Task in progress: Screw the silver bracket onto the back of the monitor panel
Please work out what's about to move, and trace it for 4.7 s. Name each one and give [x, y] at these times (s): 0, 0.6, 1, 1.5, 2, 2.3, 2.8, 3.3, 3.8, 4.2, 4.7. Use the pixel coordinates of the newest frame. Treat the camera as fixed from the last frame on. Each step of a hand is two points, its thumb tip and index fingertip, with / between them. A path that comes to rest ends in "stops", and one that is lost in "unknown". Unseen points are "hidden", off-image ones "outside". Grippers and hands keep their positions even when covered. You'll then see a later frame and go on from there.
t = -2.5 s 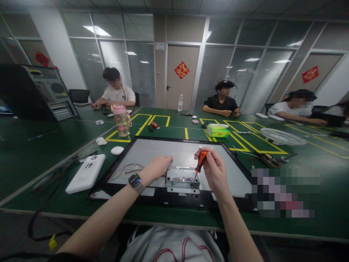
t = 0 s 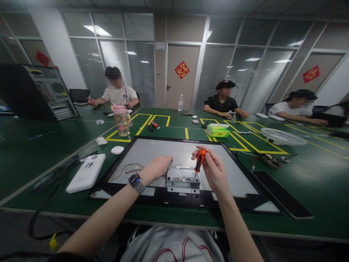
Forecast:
right hand: [206, 153]/[198, 148] [202, 155]/[203, 153] [209, 152]/[202, 153] [205, 153]/[199, 147] [207, 152]/[200, 151] [208, 153]/[200, 149] [208, 154]/[201, 148] [207, 154]/[202, 150] [207, 155]/[201, 151] [207, 155]/[200, 147] [205, 155]/[202, 146]

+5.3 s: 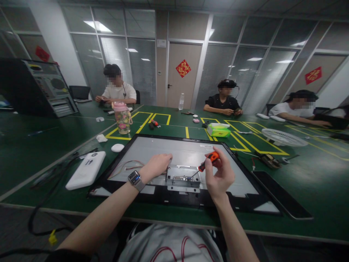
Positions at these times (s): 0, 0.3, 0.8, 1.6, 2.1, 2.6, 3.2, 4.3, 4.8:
orange and black screwdriver: [203, 166] [189, 167] [187, 167] [183, 166] [180, 165] stops
right hand: [206, 159]/[211, 148] [193, 160]/[196, 150] [190, 161]/[192, 152] [184, 159]/[183, 157] [184, 152]/[178, 150] [185, 155]/[181, 151] [187, 154]/[183, 149] [188, 151]/[180, 146] [186, 153]/[179, 148]

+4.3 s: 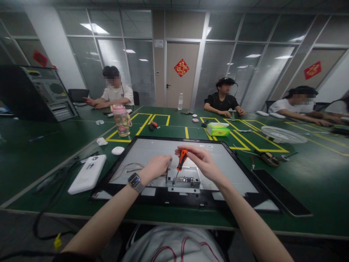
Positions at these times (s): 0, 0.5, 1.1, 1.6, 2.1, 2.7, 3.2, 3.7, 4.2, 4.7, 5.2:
right hand: [186, 153]/[178, 149] [184, 155]/[178, 150] [181, 156]/[175, 153] [179, 160]/[177, 156] [183, 158]/[177, 154] [184, 155]/[179, 148] [187, 154]/[181, 150] [187, 153]/[180, 145] [188, 152]/[181, 147] [185, 157]/[182, 154] [188, 156]/[181, 154]

